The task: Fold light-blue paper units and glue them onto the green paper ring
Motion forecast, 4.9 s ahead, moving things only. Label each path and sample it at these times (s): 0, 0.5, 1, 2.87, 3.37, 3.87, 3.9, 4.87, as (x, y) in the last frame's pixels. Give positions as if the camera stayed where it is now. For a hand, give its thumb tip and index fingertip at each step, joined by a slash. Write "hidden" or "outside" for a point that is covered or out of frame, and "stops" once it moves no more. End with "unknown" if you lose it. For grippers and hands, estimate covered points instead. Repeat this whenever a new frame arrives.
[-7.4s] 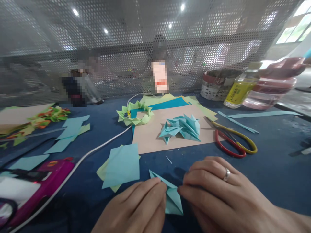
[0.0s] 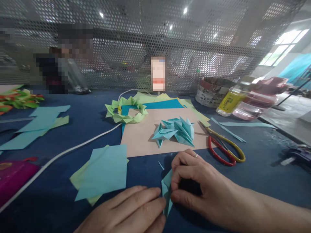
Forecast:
folded light-blue paper unit: (167, 192) (168, 194) (168, 199) (166, 195) (166, 195) (168, 199) (169, 199) (172, 202)
right hand: (170, 192)/(175, 194) (171, 196)/(177, 198) (177, 199)/(180, 209) (172, 199)/(177, 201) (176, 199)/(180, 193) (180, 188)/(180, 187) (180, 188)/(180, 187) (173, 197)/(178, 199)

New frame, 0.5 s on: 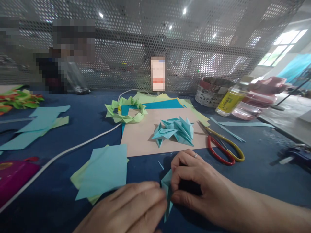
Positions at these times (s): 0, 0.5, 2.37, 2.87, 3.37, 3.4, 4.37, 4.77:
folded light-blue paper unit: (168, 193) (168, 198) (166, 194) (166, 194) (168, 197) (168, 198) (172, 201) (171, 203)
right hand: (171, 195)/(176, 197) (177, 198)/(179, 207) (171, 198)/(177, 200) (176, 198)/(179, 192) (179, 187)/(180, 186) (179, 187)/(180, 186) (173, 196)/(178, 198) (173, 198)/(179, 198)

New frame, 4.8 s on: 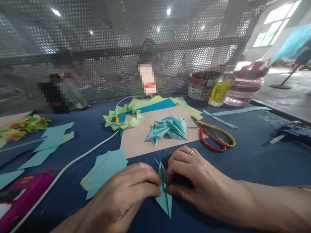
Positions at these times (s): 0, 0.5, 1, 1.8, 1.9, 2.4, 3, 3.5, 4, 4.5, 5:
folded light-blue paper unit: (164, 191) (167, 195) (167, 194) (168, 194) (168, 194) (168, 194) (164, 189) (164, 190) (164, 189) (163, 189) (175, 128)
left hand: (145, 187)/(165, 198) (159, 197)/(165, 210) (163, 198)/(165, 210) (161, 197)/(164, 206) (161, 197)/(163, 207) (162, 196)/(163, 207) (159, 195)/(162, 197) (157, 192)/(159, 179) (148, 179)/(156, 171) (137, 165)/(146, 164) (134, 166)/(142, 165)
right hand: (167, 187)/(172, 186) (176, 207)/(175, 201) (173, 217)/(174, 202) (178, 213)/(173, 196) (177, 214)/(174, 196) (175, 219)/(174, 198) (172, 207)/(174, 197) (173, 208)/(176, 196) (176, 208)/(176, 193) (180, 210)/(168, 181) (172, 135)/(177, 140)

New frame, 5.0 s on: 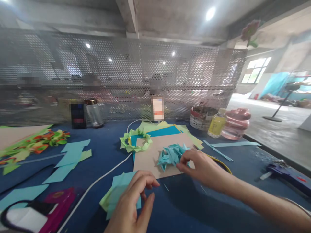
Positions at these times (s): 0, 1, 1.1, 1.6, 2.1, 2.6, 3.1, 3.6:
light-blue paper square: (122, 192) (125, 199) (125, 199) (123, 200) (151, 182) (121, 203) (109, 205) (101, 190)
left hand: (153, 190)/(159, 190) (124, 181)/(124, 179) (121, 173)/(122, 177) (124, 182)/(124, 182) (150, 165)/(150, 172) (121, 180)/(127, 178) (111, 186)/(116, 186) (146, 173)/(149, 172)
right hand: (178, 164)/(182, 169) (177, 190)/(177, 195) (177, 189)/(177, 195) (178, 196)/(178, 202) (182, 191)/(177, 178) (182, 188)/(176, 179) (181, 192)/(174, 183) (183, 189)/(174, 189)

